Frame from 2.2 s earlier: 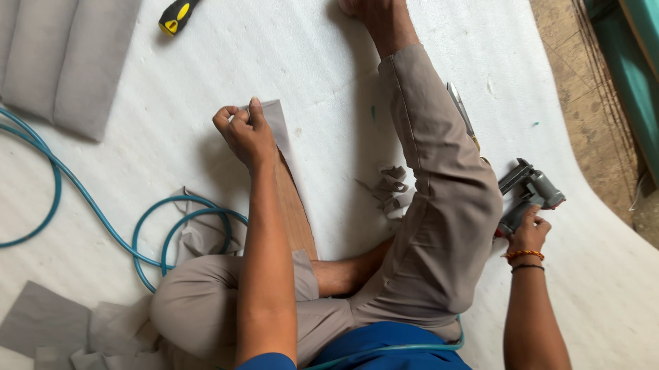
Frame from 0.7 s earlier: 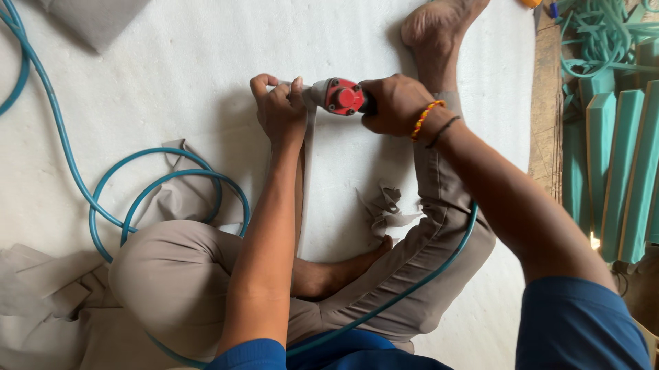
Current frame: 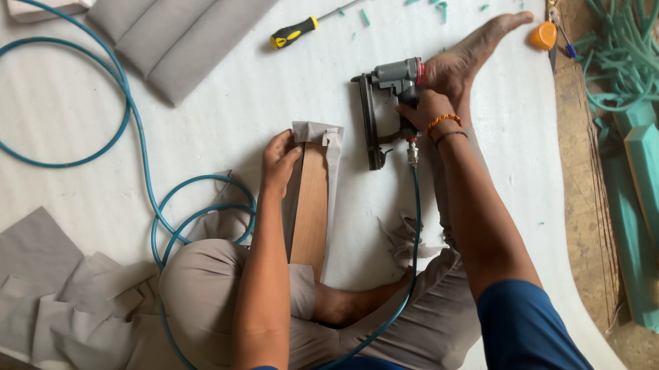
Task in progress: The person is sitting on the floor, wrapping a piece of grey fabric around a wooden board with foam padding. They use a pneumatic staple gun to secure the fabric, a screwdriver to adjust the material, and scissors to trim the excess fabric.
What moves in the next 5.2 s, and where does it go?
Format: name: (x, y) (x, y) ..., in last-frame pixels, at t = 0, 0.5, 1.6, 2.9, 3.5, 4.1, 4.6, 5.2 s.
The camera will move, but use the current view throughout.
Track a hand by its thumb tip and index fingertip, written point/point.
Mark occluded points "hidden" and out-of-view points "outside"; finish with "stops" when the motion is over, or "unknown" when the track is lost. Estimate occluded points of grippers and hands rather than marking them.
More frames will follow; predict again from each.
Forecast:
wooden board wrapped in grey fabric: (311, 203) (318, 207) (319, 202) (329, 192) (324, 193) (328, 192) (332, 188) (333, 185)
pneumatic staple gun: (391, 103) (402, 97) (402, 97) (402, 97) (402, 97) (394, 92) (401, 86) (377, 120)
left hand: (302, 147)/(300, 130) (304, 143)/(309, 137) (297, 144)/(300, 136) (318, 142)/(314, 133) (307, 118)/(311, 123) (329, 119)/(323, 141) (332, 116)/(316, 125) (332, 120)/(327, 124)
right hand: (399, 104)/(418, 111) (293, 137)/(308, 116) (307, 119)/(309, 123) (325, 116)/(338, 132) (326, 119)/(333, 129) (405, 91)/(410, 90) (393, 95)/(415, 85) (364, 147)/(369, 132)

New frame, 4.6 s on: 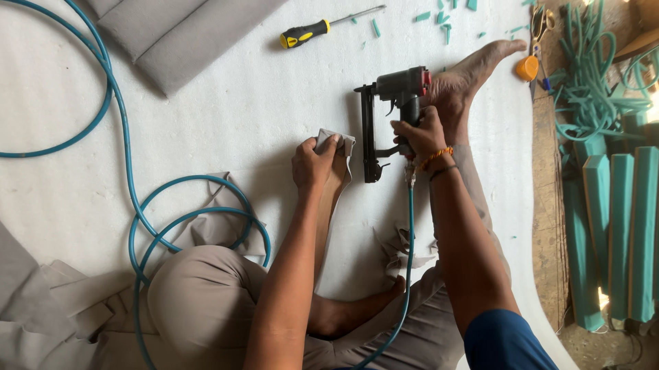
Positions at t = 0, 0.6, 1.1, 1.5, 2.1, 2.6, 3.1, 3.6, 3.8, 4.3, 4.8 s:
wooden board wrapped in grey fabric: (328, 208) (331, 204) (332, 203) (321, 212) (388, 224) outside (262, 286) (250, 239) (305, 225) (545, 292) outside
pneumatic staple gun: (394, 113) (370, 144) (375, 133) (603, 210) (481, 309) (467, 301) stops
left hand: (337, 135)/(316, 142) (337, 140)/(328, 143) (341, 138)/(328, 144) (341, 140)/(333, 136) (366, 131)/(373, 63) outside outside outside/(45, 361) outside/(31, 355) (359, 269)/(348, 247) outside
right hand: (395, 123)/(414, 116) (375, 171)/(380, 157) (383, 155)/(388, 139) (631, 213)/(619, 203) (497, 309)/(477, 301) (497, 181)/(489, 180) (372, 242)/(368, 232) (367, 147)/(338, 153) (457, 144)/(413, 124) outside outside

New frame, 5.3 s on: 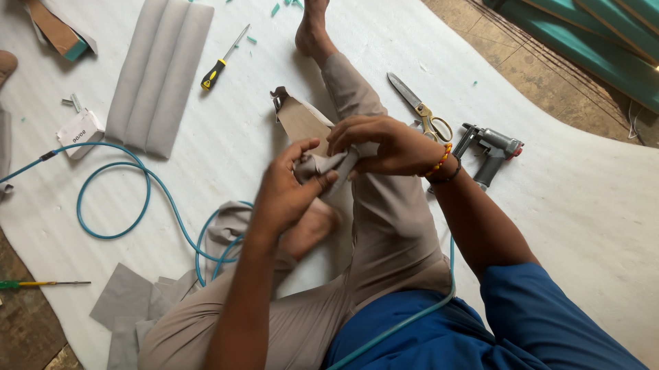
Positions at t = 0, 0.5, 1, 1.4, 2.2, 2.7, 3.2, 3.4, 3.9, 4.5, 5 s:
wooden board wrapped in grey fabric: (310, 134) (309, 141) (316, 129) (320, 114) (309, 113) (314, 120) (311, 119) (311, 118) (315, 116) (317, 112) (320, 118)
left hand: (333, 177)/(320, 148) (347, 209)/(340, 202) (347, 192)/(349, 185) (342, 198)/(342, 187) (347, 172)/(344, 174) (333, 177)/(328, 178) (341, 168)/(338, 174) (338, 164)/(338, 173) (340, 186)/(339, 183) (354, 166)/(344, 150) (352, 158)/(349, 166)
right hand: (349, 187)/(332, 162) (350, 191)/(353, 164) (362, 174)/(359, 159) (351, 205)/(361, 168) (366, 151)/(359, 142) (352, 156)/(349, 146) (348, 159)/(349, 150) (349, 158)/(349, 150) (349, 157)/(350, 151) (355, 158)/(355, 153) (359, 160)/(358, 155)

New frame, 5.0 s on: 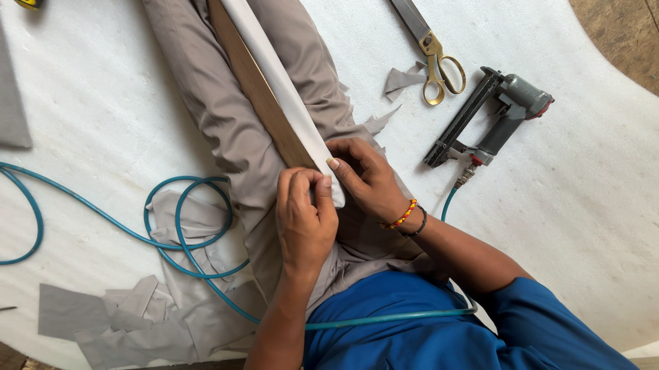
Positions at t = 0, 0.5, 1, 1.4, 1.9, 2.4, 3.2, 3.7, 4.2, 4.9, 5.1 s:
wooden board wrapped in grey fabric: (266, 87) (269, 82) (272, 91) (268, 104) (256, 121) (259, 122) (264, 125) (266, 113) (273, 99) (260, 106) (265, 107)
gold-handled scissors: (429, 44) (429, 44) (429, 44) (429, 44) (429, 44) (434, 36) (471, 274) (425, 277) (424, 274) (425, 285) (421, 281)
left hand: (328, 177)/(322, 183) (336, 168)/(317, 193) (334, 175)/(307, 195) (335, 224)/(322, 205) (306, 221)/(301, 219) (309, 215)/(300, 208) (314, 201)/(308, 201) (320, 214)/(317, 218) (322, 205)/(328, 204) (309, 194)/(305, 193) (312, 202)/(313, 201)
right hand: (333, 164)/(328, 150) (334, 158)/(329, 146) (350, 214)/(351, 184) (349, 228)/(338, 193) (443, 96)/(444, 90) (442, 84)/(452, 58) (512, 335)/(508, 324) (454, 324)/(470, 325) (444, 311)/(470, 328) (457, 330)/(472, 338) (453, 317)/(469, 334)

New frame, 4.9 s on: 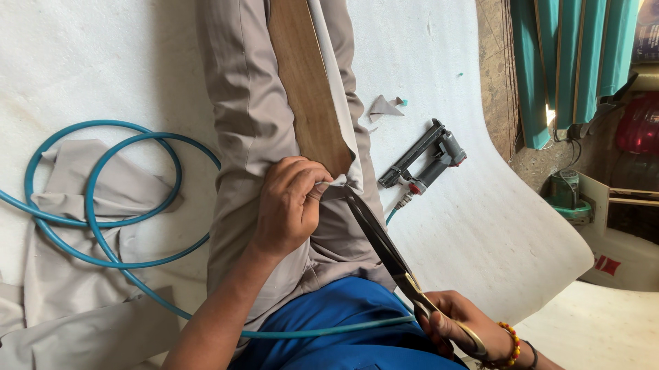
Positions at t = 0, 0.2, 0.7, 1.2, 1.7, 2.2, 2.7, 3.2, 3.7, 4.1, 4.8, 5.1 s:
wooden board wrapped in grey fabric: (309, 74) (313, 78) (301, 84) (298, 85) (302, 82) (315, 77) (315, 78) (324, 73) (328, 69) (320, 50) (308, 50) (309, 52)
gold-handled scissors: (406, 282) (403, 278) (408, 289) (431, 253) (407, 290) (407, 287) (408, 288) (415, 289) (478, 252) (502, 221) (436, 278) (437, 276)
left hand: (327, 182)/(326, 179) (324, 192)/(335, 189) (316, 176)/(323, 171) (352, 193)/(335, 187) (353, 174)/(340, 178) (369, 168)/(355, 175) (370, 165)/(356, 168) (367, 175)/(356, 171) (361, 160)/(358, 163) (363, 159)/(376, 167) (380, 150)/(374, 158) (382, 153)/(381, 162)
right hand: (442, 313)/(431, 328) (436, 303)/(431, 323) (441, 328)/(439, 335) (444, 294)/(441, 295) (442, 324)/(426, 333) (430, 319)/(414, 325) (438, 306)/(422, 325) (444, 311)/(433, 341) (474, 309)/(505, 294) (520, 287)/(551, 252) (479, 314)/(455, 327) (489, 305)/(455, 330)

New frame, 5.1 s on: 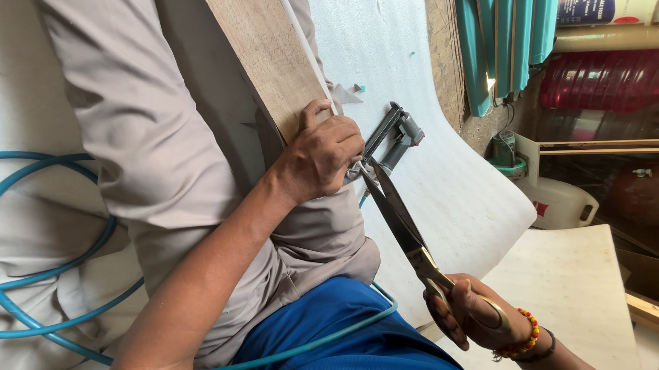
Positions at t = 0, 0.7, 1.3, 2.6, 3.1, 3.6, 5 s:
wooden board wrapped in grey fabric: (266, 51) (271, 49) (267, 47) (270, 51) (112, 73) hidden (34, 185)
gold-handled scissors: (422, 261) (425, 259) (411, 257) (436, 182) (332, 174) (271, 346) (216, 274)
left hand: (354, 147)/(354, 155) (352, 146)/(356, 153) (350, 142)/(351, 152) (306, 171)/(284, 154) outside unknown
right hand: (474, 282)/(446, 311) (482, 263)/(461, 314) (454, 273)/(438, 308) (441, 236)/(459, 222) (348, 223)/(361, 197) outside/(302, 323) (302, 323)/(257, 283)

